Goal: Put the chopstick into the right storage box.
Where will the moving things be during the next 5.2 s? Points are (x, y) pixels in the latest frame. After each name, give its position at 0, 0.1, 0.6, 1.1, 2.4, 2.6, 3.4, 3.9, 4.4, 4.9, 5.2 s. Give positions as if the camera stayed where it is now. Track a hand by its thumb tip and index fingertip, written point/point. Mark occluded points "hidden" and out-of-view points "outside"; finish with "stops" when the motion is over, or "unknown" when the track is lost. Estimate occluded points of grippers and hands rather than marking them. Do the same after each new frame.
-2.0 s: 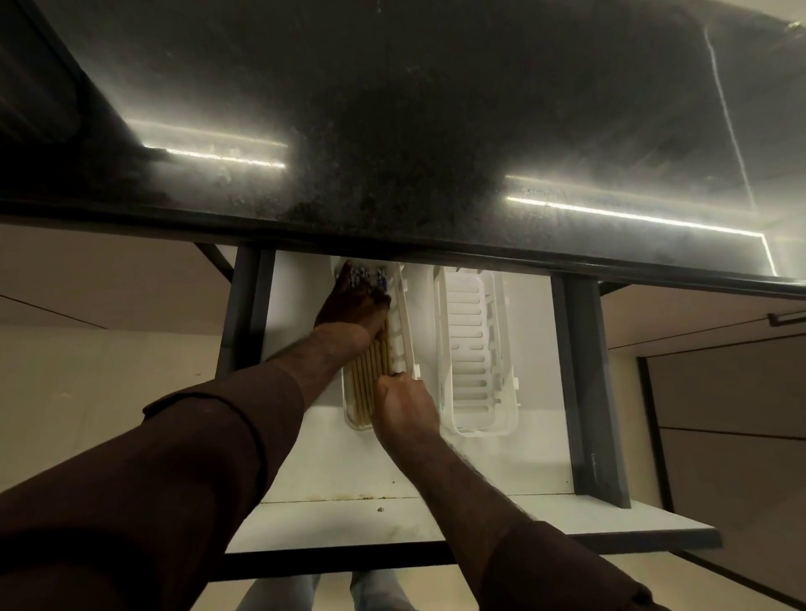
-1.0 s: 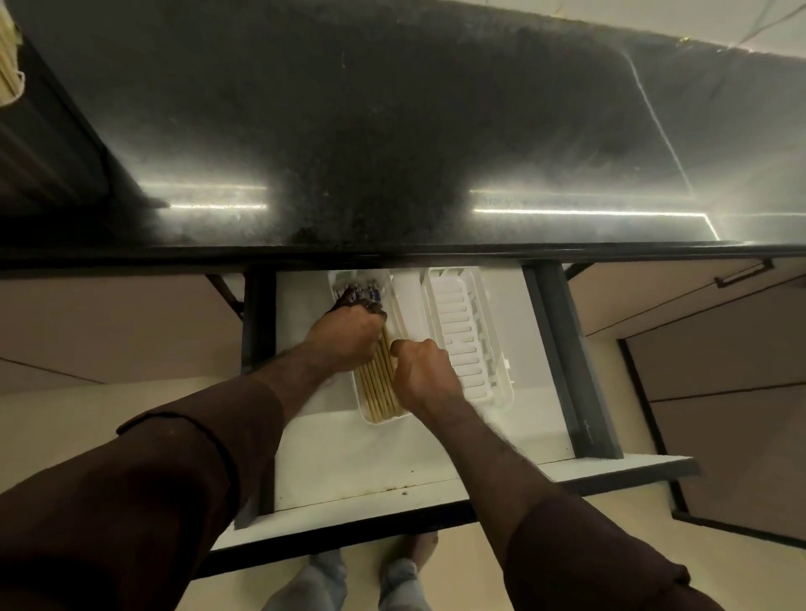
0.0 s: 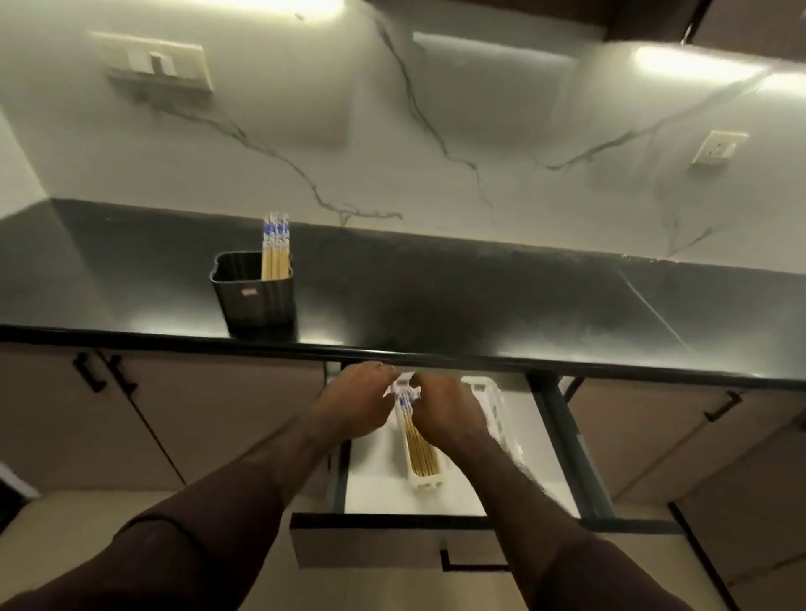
bunch of wooden chopsticks with blue-white tops: hidden hidden hidden hidden hidden hidden (263, 259) (260, 258) (255, 241) (244, 209) (244, 193)
left hand: (394, 392)/(398, 377) (375, 377)/(378, 367) (234, 298)/(243, 295) (127, 249)/(144, 237) (243, 223)/(251, 207) (246, 221)/(255, 204) (272, 231)/(279, 231) (270, 232)/(270, 234) (266, 207)/(269, 208) (257, 169)/(269, 174) (254, 148)/(265, 154)
right hand: (413, 397)/(409, 387) (400, 385)/(394, 372) (265, 316)/(270, 298) (159, 258)/(166, 235) (254, 238)/(260, 234) (256, 240)/(261, 237) (269, 245)/(274, 242) (264, 244)/(269, 247) (256, 238)/(261, 237) (243, 208)/(244, 211) (239, 208)/(239, 210)

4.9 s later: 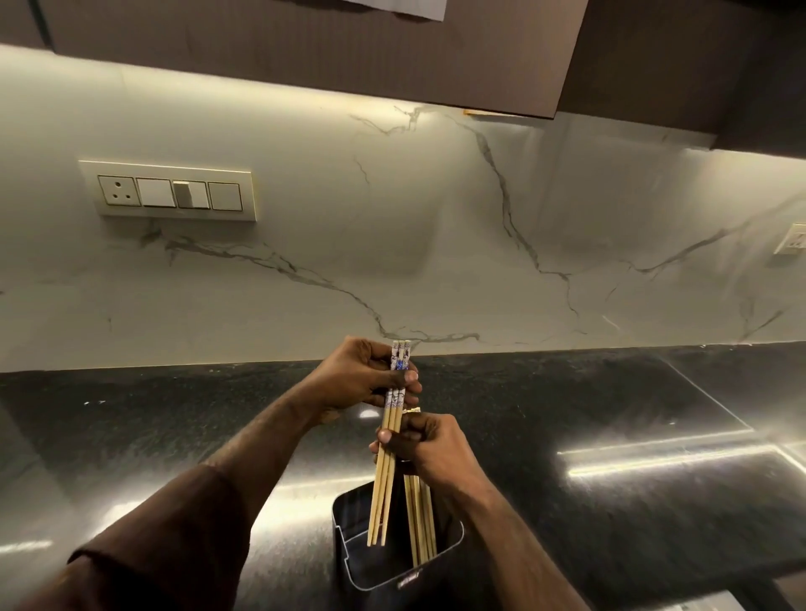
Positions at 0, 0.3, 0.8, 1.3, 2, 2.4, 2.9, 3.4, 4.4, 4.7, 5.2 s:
bunch of wooden chopsticks with blue-white tops: (389, 441) (392, 418) (407, 407) (429, 431) (450, 520) outside outside outside outside outside outside
left hand: (412, 376)/(416, 370) (410, 347)/(411, 344) (425, 357)/(425, 356) (450, 375)/(447, 374) (477, 443)/(469, 424) (595, 559)/(574, 522) outside outside outside outside outside
right hand: (382, 435)/(378, 434) (383, 442)/(379, 443) (395, 436)/(390, 435) (419, 465)/(413, 465) (457, 599)/(424, 597) outside outside outside outside outside outside

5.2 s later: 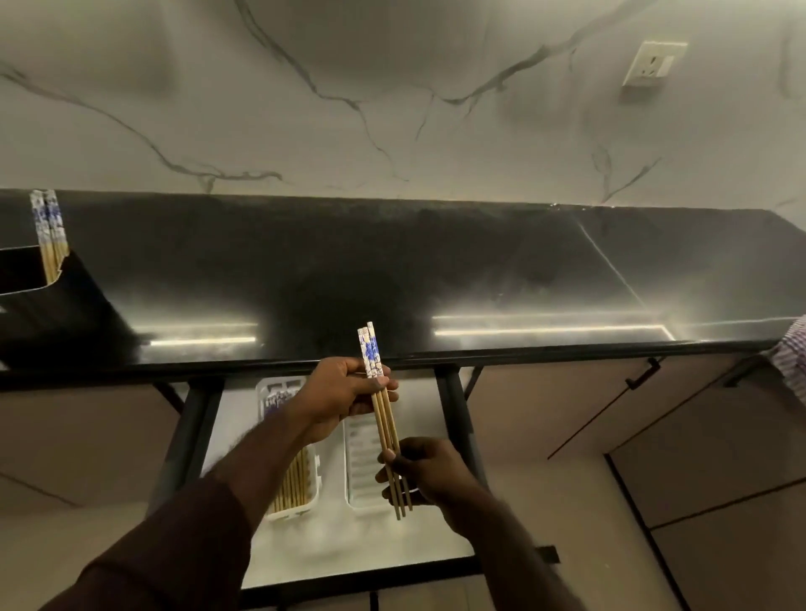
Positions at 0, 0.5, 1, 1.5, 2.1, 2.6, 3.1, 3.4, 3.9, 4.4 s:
bunch of wooden chopsticks with blue-white tops: (384, 420) (385, 447) (377, 447) (364, 444) (359, 458) (359, 460) (359, 460) (362, 435) stops
left hand: (383, 380)/(388, 372) (374, 417)/(376, 416) (371, 415)/(367, 416) (362, 411)/(357, 398) (358, 434)/(362, 406) (359, 439)/(362, 415) (362, 436)/(359, 420) (364, 427)/(362, 425) (361, 434)/(370, 420) (311, 440)/(321, 419)
right hand: (386, 452)/(381, 459) (389, 463)/(390, 475) (376, 455)/(380, 467) (358, 451)/(361, 459) (356, 459)/(357, 469) (360, 462)/(364, 455) (367, 464)/(367, 460) (368, 459)/(371, 454) (365, 447)/(374, 438) (322, 446)/(336, 436)

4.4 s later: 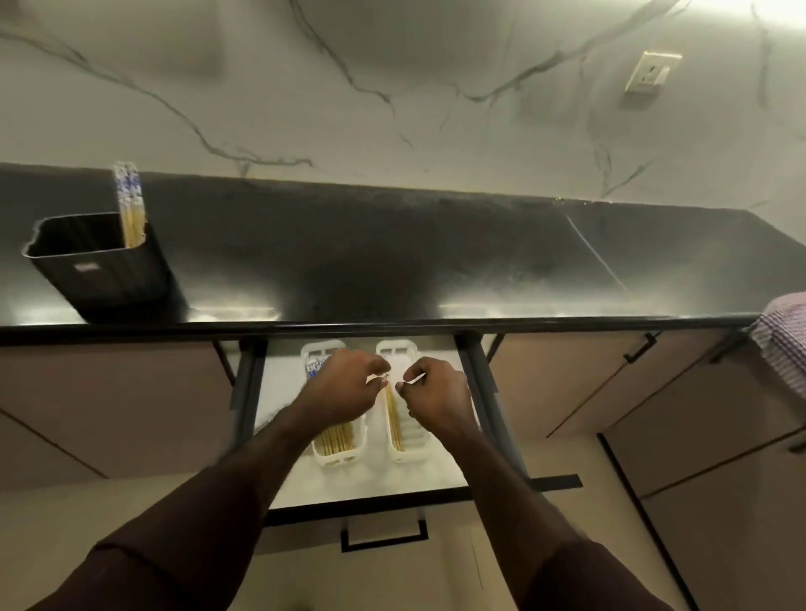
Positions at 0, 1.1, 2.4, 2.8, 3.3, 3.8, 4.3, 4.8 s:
bunch of wooden chopsticks with blue-white tops: hidden hidden (125, 215) (120, 217) (111, 214) (97, 200) (69, 144) (42, 135)
left hand: (388, 375)/(391, 362) (11, 260)/(26, 244) (131, 182)/(132, 171) (129, 192)/(131, 189) (122, 185)/(124, 179) (89, 156)/(98, 153) (55, 89)/(51, 53) (23, 70)/(31, 46)
right hand: (397, 380)/(406, 374) (54, 246)/(61, 246) (126, 200)/(135, 191) (124, 201)/(126, 198) (115, 200)/(123, 196) (101, 220)/(107, 214) (78, 202)/(79, 205) (52, 192)/(57, 203)

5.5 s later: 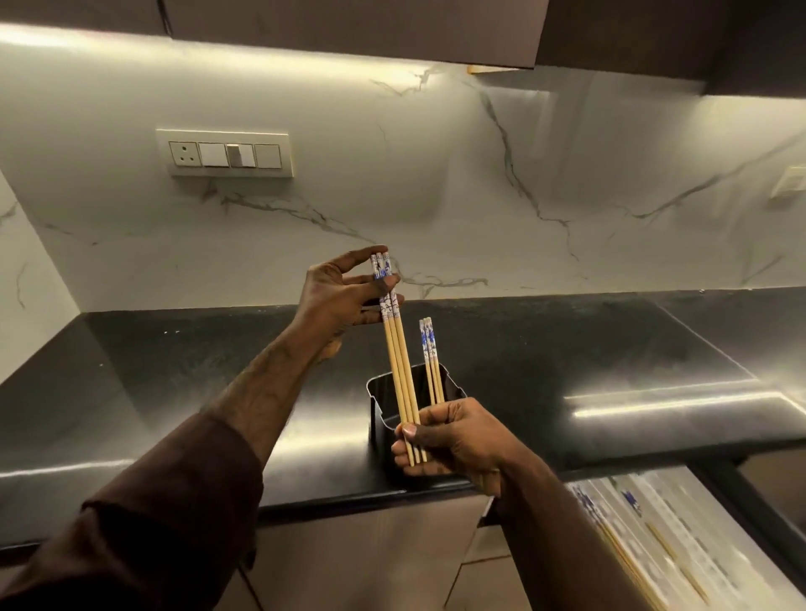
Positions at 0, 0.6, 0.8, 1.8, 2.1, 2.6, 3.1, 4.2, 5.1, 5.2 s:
bunch of wooden chopsticks with blue-white tops: (398, 358) (580, 477) (705, 537) outside outside outside (786, 539) (698, 538) (683, 547) (683, 548)
left hand: (397, 283)/(387, 248) (565, 381)/(559, 343) (684, 430)/(664, 381) outside outside (800, 491)/(799, 493) (748, 506)/(737, 504) (690, 515)/(667, 503) (676, 532)/(660, 503) (675, 534)/(660, 503)
right hand: (406, 430)/(396, 433) (596, 578)/(577, 573) outside outside outside outside outside (713, 570)/(711, 567) (698, 568)/(694, 564) (698, 568)/(694, 563)

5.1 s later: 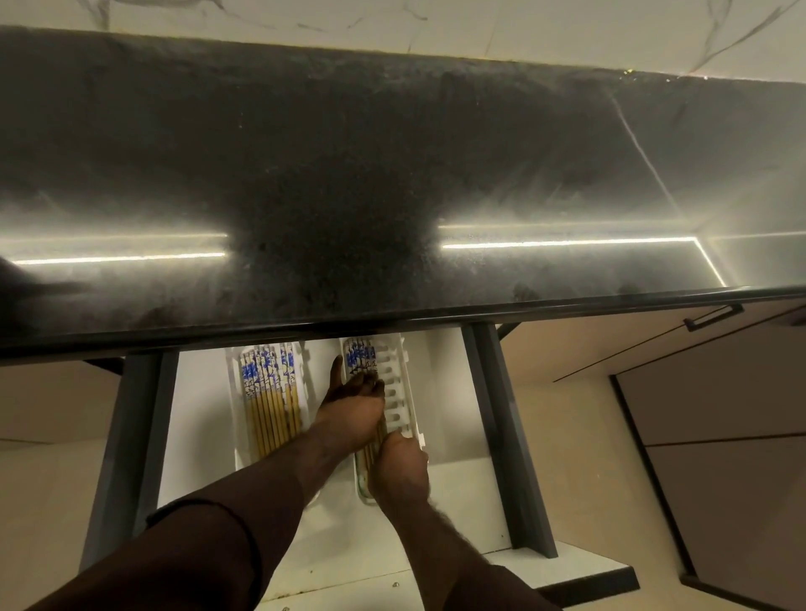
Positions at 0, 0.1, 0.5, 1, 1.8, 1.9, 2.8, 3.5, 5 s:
bunch of wooden chopsticks with blue-white tops: (375, 426) (375, 427) (373, 428) (374, 405) stops
left hand: (372, 410)/(382, 373) (373, 412)/(383, 374) (384, 418)/(388, 379) (377, 419)/(388, 394) (352, 578)/(365, 510) outside/(323, 542) unknown
right hand: (378, 450)/(388, 441) (377, 449)/(389, 440) (380, 441)/(386, 441) (377, 444)/(391, 426) (379, 606)/(400, 532) outside/(369, 575) unknown

